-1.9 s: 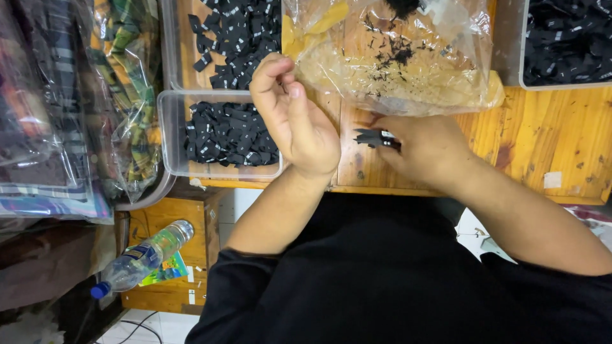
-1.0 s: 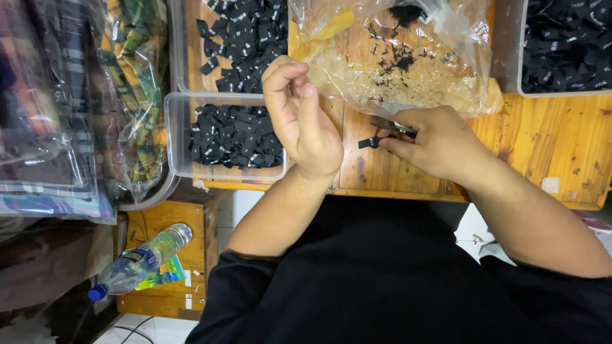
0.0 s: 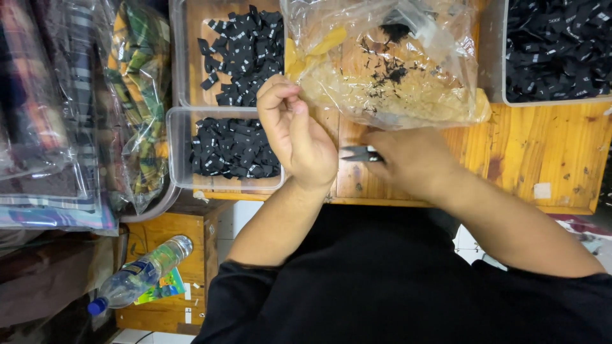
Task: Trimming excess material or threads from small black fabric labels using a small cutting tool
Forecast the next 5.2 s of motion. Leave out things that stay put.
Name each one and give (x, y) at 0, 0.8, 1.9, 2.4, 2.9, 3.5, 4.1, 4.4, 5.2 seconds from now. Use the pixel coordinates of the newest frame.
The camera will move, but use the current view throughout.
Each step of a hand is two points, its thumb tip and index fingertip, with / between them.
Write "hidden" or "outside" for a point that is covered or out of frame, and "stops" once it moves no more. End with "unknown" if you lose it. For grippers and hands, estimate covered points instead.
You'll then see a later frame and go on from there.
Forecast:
black thread snips: (365, 154) (406, 127) (443, 103) (415, 118) (399, 121) (399, 122) (395, 115) (399, 116) (401, 122)
small black fabric label: hidden (371, 141) (398, 115) (382, 107) (384, 112) stops
left hand: (296, 101)/(298, 91) (327, 97)/(333, 93) (402, 120)/(399, 104) (376, 106)/(379, 98) (381, 112)/(385, 106) stops
right hand: (366, 161)/(370, 146) (381, 130)/(378, 136) (404, 111)/(407, 103) (406, 122)/(394, 117) (399, 125)/(395, 130) (399, 127)/(398, 135) stops

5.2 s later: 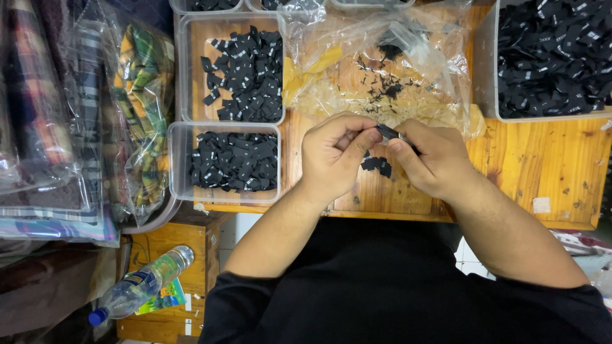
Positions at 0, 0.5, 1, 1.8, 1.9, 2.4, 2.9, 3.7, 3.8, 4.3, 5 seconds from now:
black thread snips: (395, 137) (396, 133) (394, 136) (416, 126) (415, 127) (419, 129) (420, 131) (386, 127) stops
small black fabric label: (378, 128) (378, 128) (378, 128) (372, 123) (372, 124) (379, 124) (387, 132) (363, 118) (363, 119) (369, 122) (370, 120)
left hand: (377, 126)/(377, 122) (376, 126)/(378, 122) (376, 127)/(378, 123) (368, 125)/(366, 114) (369, 126)/(367, 112) (373, 128)/(368, 119) (386, 137)/(381, 123) (365, 123)/(365, 114) stops
right hand: (395, 138)/(394, 147) (398, 138)/(397, 146) (396, 139)/(395, 148) (404, 131)/(399, 131) (400, 132)/(398, 128) (397, 132)/(398, 128) (398, 131)/(398, 129) (394, 135)/(390, 142) stops

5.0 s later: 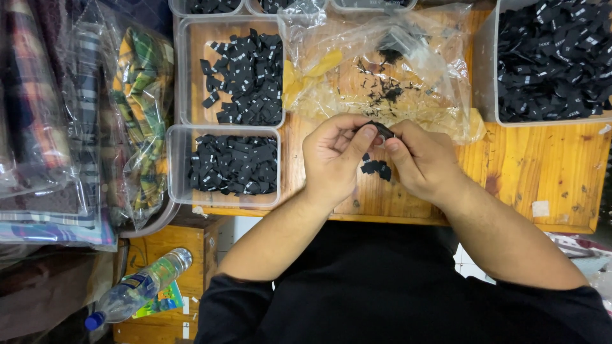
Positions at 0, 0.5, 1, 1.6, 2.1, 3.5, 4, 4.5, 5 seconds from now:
black thread snips: (384, 131) (387, 130) (386, 132) (407, 120) (424, 125) (458, 11) (440, 19) (422, 27) (382, 168)
small black fabric label: (371, 124) (372, 124) (375, 126) (371, 117) (382, 132) (402, 37) hidden hidden hidden
left hand: (371, 128)/(369, 119) (372, 127)/(370, 119) (375, 128)/(373, 120) (359, 130)/(373, 112) (375, 138)/(380, 114) (397, 160)/(404, 155) (394, 167)/(396, 169) (325, 146)/(328, 131) (310, 151)/(310, 127)
right hand: (392, 135)/(389, 144) (396, 134)/(391, 145) (395, 135)/(390, 147) (412, 128)/(399, 131) (401, 125)/(398, 122) (420, 19)/(425, 20) unknown

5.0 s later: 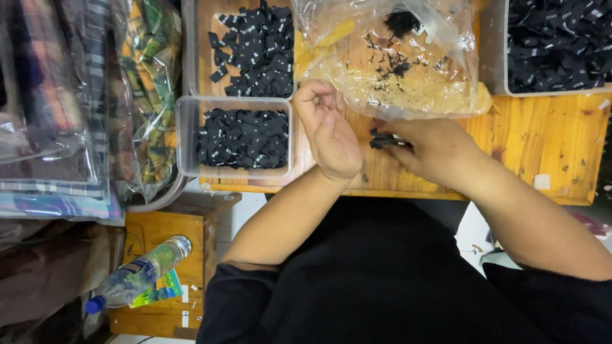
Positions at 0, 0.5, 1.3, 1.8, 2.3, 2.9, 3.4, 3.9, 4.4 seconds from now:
black thread snips: (392, 140) (394, 131) (439, 80) (427, 98) (440, 88) (439, 85) (422, 89) (401, 102) (406, 107)
small black fabric label: hidden (375, 140) (399, 89) (392, 95) (400, 98) (399, 92) (384, 93) stops
left hand: (328, 113)/(327, 90) (335, 104)/(335, 86) (388, 93)/(386, 82) (387, 93)/(387, 84) (398, 107)/(389, 66) (398, 100)/(398, 84) (381, 96)/(383, 92) stops
right hand: (388, 146)/(381, 129) (385, 135)/(378, 122) (411, 83)/(399, 77) (397, 105)/(397, 96) (406, 100)/(405, 90) (404, 89)/(403, 84) (422, 88)/(403, 86) (402, 103)/(395, 99) (400, 109)/(402, 97)

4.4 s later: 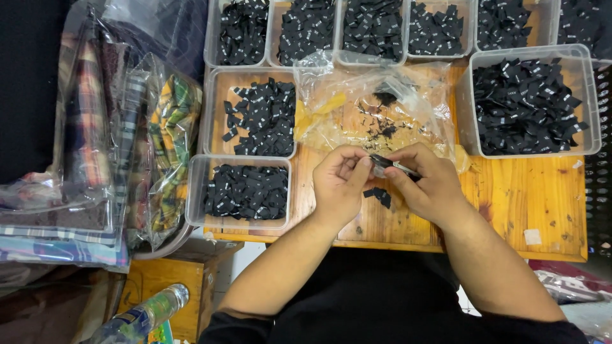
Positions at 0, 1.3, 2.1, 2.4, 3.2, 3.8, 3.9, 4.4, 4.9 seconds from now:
black thread snips: (394, 166) (400, 165) (400, 156) (400, 155) (397, 158) (393, 164) stops
left hand: (370, 160)/(371, 157) (371, 161)/(371, 154) (367, 159)/(367, 153) (365, 154)/(361, 147) (364, 156)/(364, 150) (364, 157)/(350, 139) stops
right hand: (389, 168)/(390, 157) (395, 163)/(397, 158) (402, 159)/(404, 148) (402, 158)/(403, 146) (395, 159)/(394, 150) (389, 164)/(388, 157) stops

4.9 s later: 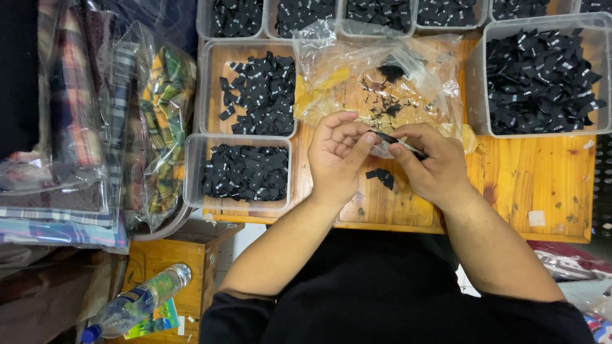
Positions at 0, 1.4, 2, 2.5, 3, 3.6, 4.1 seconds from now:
black thread snips: (399, 144) (416, 131) (483, 121) hidden hidden (397, 177) (400, 175)
small black fabric label: (373, 133) (387, 134) (438, 115) hidden hidden hidden hidden
left hand: (370, 137)/(353, 115) (372, 149)/(374, 118) (388, 148)/(390, 127) (392, 148)/(396, 137) (342, 145)/(333, 120) (341, 148)/(324, 119) (344, 147)/(334, 122)
right hand: (392, 143)/(392, 134) (396, 133)/(401, 122) (451, 111)/(461, 109) outside (553, 42)/(555, 47) (396, 184)/(394, 167) (397, 183)/(394, 168)

